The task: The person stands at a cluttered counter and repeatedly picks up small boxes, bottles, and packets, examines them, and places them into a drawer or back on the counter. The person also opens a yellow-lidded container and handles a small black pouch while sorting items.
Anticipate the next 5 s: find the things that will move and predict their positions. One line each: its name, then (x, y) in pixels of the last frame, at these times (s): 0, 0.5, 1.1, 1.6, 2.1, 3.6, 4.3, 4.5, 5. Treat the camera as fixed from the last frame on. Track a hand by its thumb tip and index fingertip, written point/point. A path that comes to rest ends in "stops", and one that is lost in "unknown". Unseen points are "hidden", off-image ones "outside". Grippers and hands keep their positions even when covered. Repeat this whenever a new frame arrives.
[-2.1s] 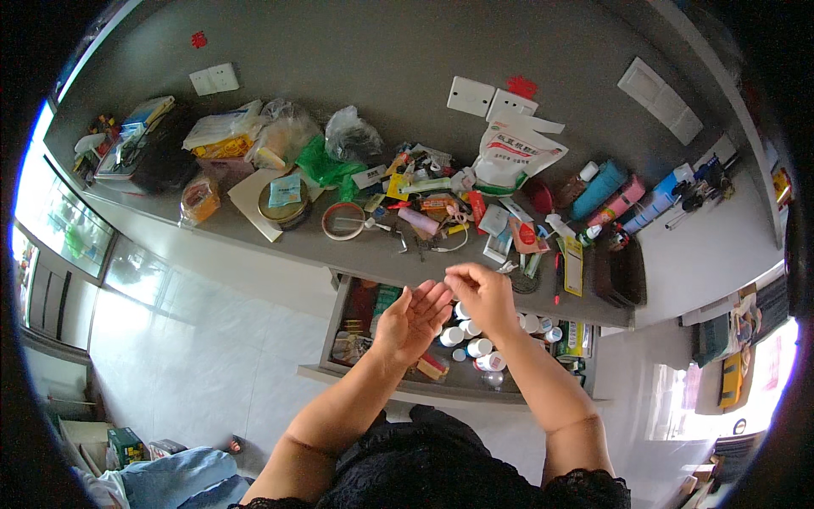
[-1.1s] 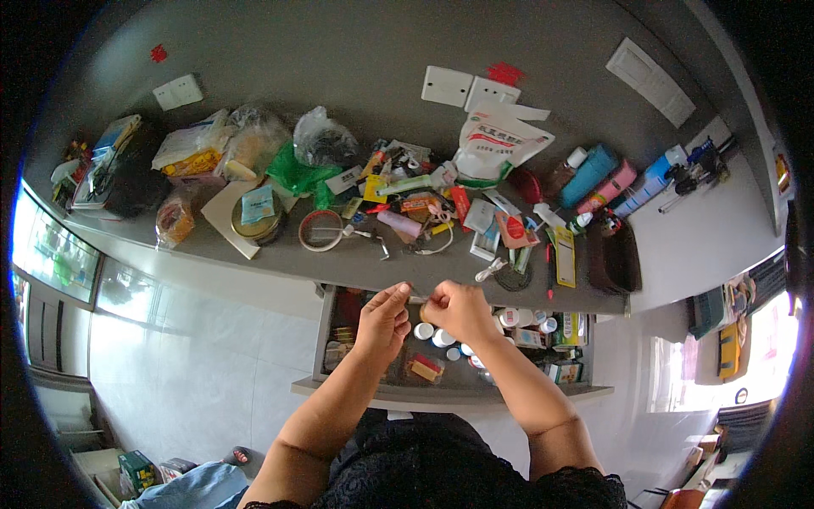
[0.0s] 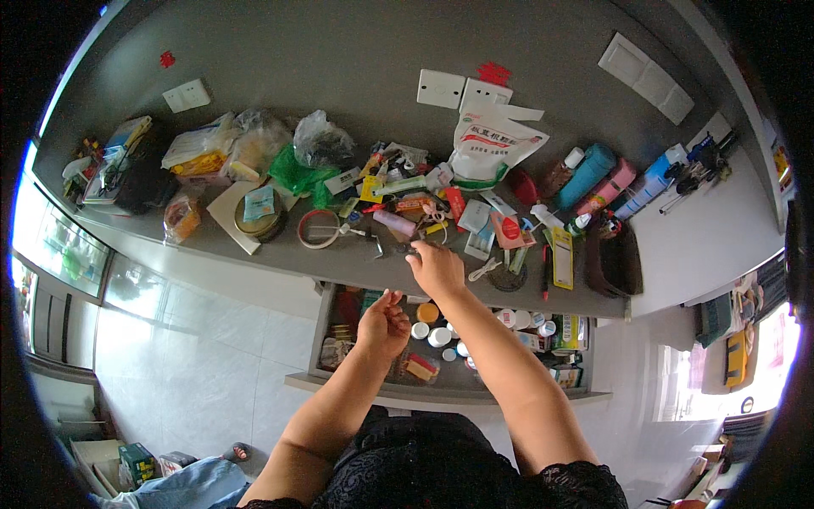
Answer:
small pink bottle: (394, 223) (394, 223) (394, 223) (394, 223) (394, 223) (394, 223) (374, 232) stops
small pink-handled scissors: (434, 214) (434, 214) (434, 214) (434, 214) (434, 214) (434, 214) (434, 214) (427, 214) (460, 239)
left hand: (386, 288)/(395, 295) (387, 295)/(392, 307) (387, 295)/(388, 307) (386, 293)/(387, 305) (383, 298)/(384, 309) (379, 293)/(381, 305) (371, 294)/(370, 306) (374, 291)/(372, 301) (355, 263)/(341, 275)
right hand: (413, 256)/(419, 251) (411, 251)/(415, 243) (406, 257)/(416, 251) (413, 262)/(421, 251) (402, 255)/(413, 250) (422, 254)/(427, 257) (393, 235)/(399, 229) (418, 220)/(425, 212) (405, 216)/(411, 219)

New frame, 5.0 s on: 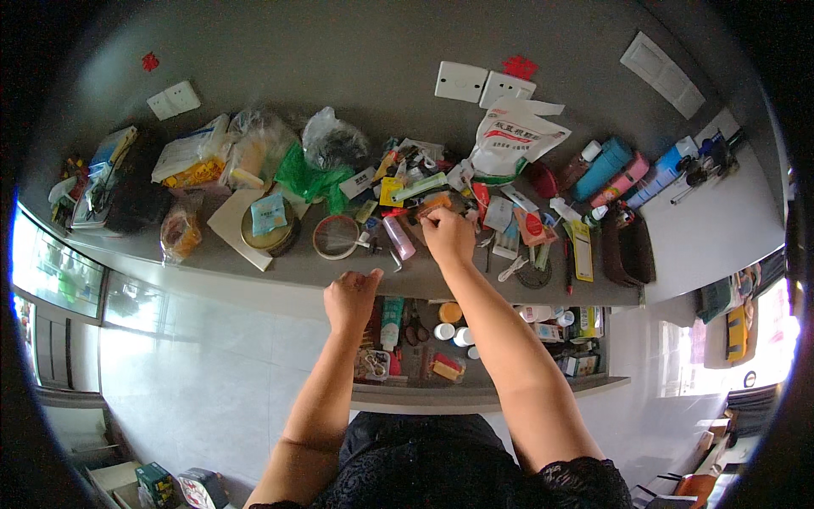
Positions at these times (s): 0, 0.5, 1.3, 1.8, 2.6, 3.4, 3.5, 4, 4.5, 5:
small pink-handled scissors: (486, 240) (522, 268) hidden hidden hidden hidden hidden hidden hidden hidden
small orange packet: (435, 204) (435, 204) (435, 204) (435, 204) (466, 205) (620, 216) (622, 218) stops
left hand: (378, 271)/(362, 284) (373, 252)/(377, 265) (600, 261)/(605, 270) (533, 263)/(543, 270) (443, 273)/(451, 280) (505, 279)/(512, 285) (503, 279)/(510, 286) (451, 279)/(462, 287) (423, 279)/(436, 287) (492, 271)/(497, 278)
right hand: (425, 216)/(430, 219) (529, 260)/(522, 251) (623, 272)/(615, 265) (605, 232)/(606, 228) (464, 211)/(470, 195) (610, 228)/(612, 228) (614, 226)/(617, 226) (481, 212)/(482, 208) (464, 208)/(461, 200) (530, 279)/(528, 270)

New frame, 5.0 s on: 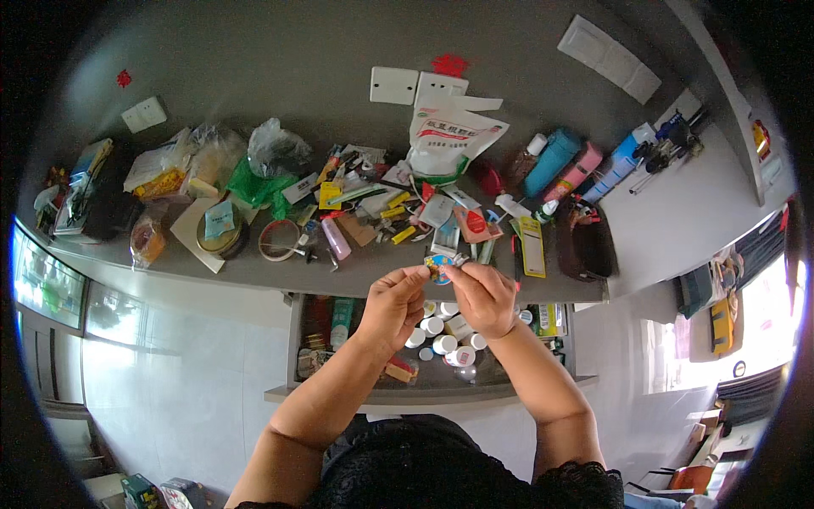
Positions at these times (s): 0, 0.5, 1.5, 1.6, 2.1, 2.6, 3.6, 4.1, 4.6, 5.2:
blue and yellow keychain: (439, 263) (458, 271) (535, 260) (582, 231) hidden hidden hidden hidden hidden hidden
bunch of dark keys: (399, 221) (399, 221) (399, 221) (399, 221) (399, 221) (399, 221) (393, 237) (386, 247) (402, 241) (409, 270)
left hand: (419, 267)/(426, 274) (445, 278)/(448, 283) (503, 292)/(501, 293) (503, 296)/(501, 298) (492, 296)/(490, 298) (409, 281)/(415, 285) (387, 245)/(383, 241) (382, 236)/(384, 242) (389, 237)/(395, 241) (394, 259)/(388, 279)
right hand: (460, 274)/(454, 263) (475, 274)/(470, 266) (553, 257)/(546, 257) (591, 236)/(586, 237) (581, 260)/(578, 257) (426, 230)/(429, 223) (411, 228)/(407, 231) (406, 266)/(404, 263) (418, 225)/(414, 227) (414, 223)/(411, 232)

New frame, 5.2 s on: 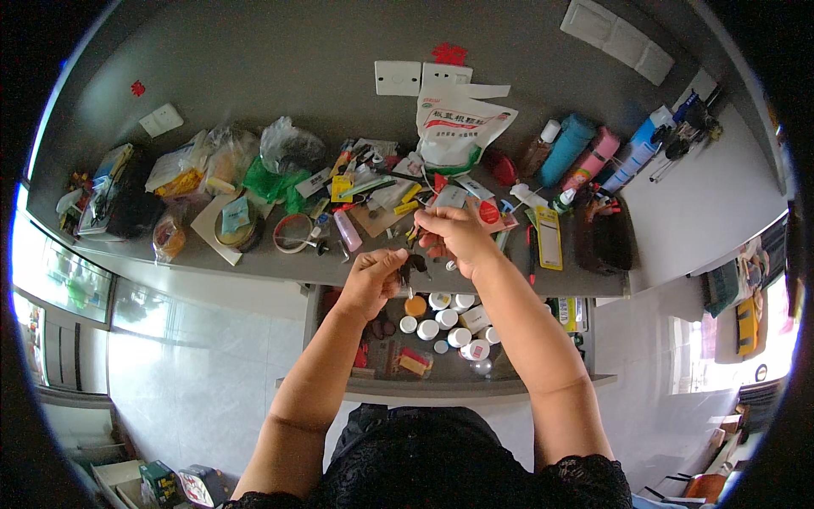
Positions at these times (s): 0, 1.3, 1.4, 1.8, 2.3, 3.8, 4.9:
bunch of dark keys: (415, 261) (672, 165) (686, 157) (690, 147) stops
bunch of yellow batteries: (407, 207) (407, 207) (407, 207) (407, 207) (407, 207) (409, 198) (385, 233)
left hand: (399, 249)/(393, 270) (666, 160)/(659, 155) (687, 152)/(679, 148) (683, 155)/(674, 154) (571, 212)/(566, 213) (376, 271)/(380, 276) (370, 267)/(382, 276)
right hand: (418, 214)/(416, 222) (678, 164)/(678, 155) (699, 156)/(701, 148) (703, 133)/(701, 128) (680, 163)/(673, 162) (416, 197)/(415, 194) (390, 244)/(390, 230)

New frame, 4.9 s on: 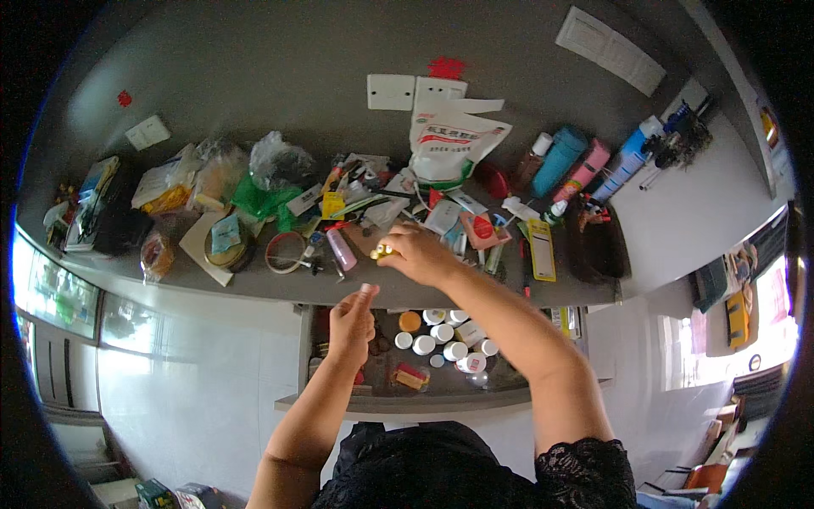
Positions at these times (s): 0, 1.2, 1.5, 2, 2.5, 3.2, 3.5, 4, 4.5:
bunch of yellow batteries: (380, 252) (396, 268) (400, 272) (403, 269) (392, 284) (380, 294) (378, 311) (400, 302) (449, 309)
left hand: (366, 287)/(378, 294) (391, 297)/(394, 321) (358, 284)/(392, 310) (365, 280)/(382, 294) (384, 292)/(385, 304) (394, 302)/(399, 310) (395, 313)/(395, 319) (407, 315)/(407, 320) (437, 328)/(439, 324)
right hand: (385, 262)/(384, 247) (395, 320)/(387, 302) (389, 279)/(396, 266) (393, 276)/(402, 263) (384, 284)/(390, 287) (372, 292)/(378, 296) (369, 299)/(375, 303) (413, 266)/(395, 290) (427, 320)/(430, 301)

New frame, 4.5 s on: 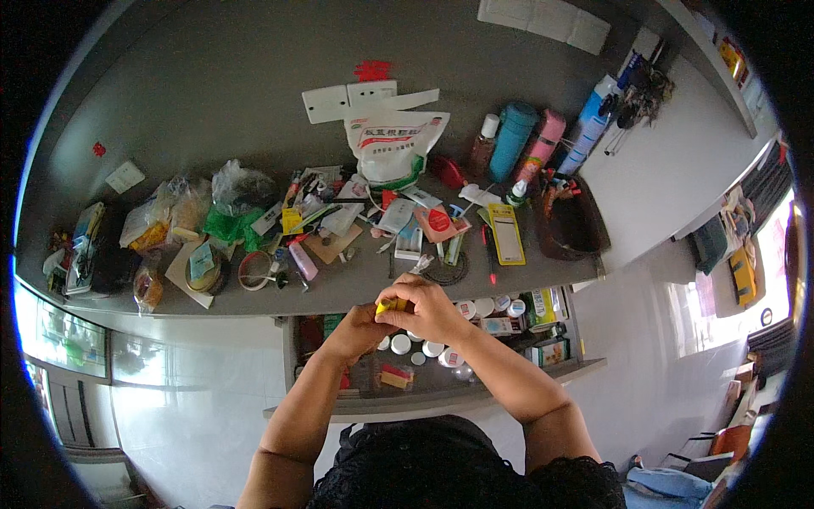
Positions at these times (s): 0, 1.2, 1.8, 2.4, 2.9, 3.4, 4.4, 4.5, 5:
bunch of yellow batteries: (390, 307) (486, 302) (527, 326) (634, 341) (618, 378) (590, 381) hidden hidden hidden
left hand: (398, 326)/(401, 322) (489, 320)/(484, 329) (510, 324)/(506, 339) (604, 325)/(601, 343) (602, 324)/(602, 336) (604, 318)/(604, 327) (599, 309)/(606, 329) (602, 311)/(606, 332) (619, 308)/(602, 330)
right hand: (380, 320)/(382, 300) (490, 292)/(482, 304) (529, 323)/(518, 320) (639, 337)/(631, 340) (624, 376)/(618, 377) (595, 377)/(590, 379) (608, 344)/(597, 341) (607, 344)/(597, 340) (586, 363)/(581, 356)

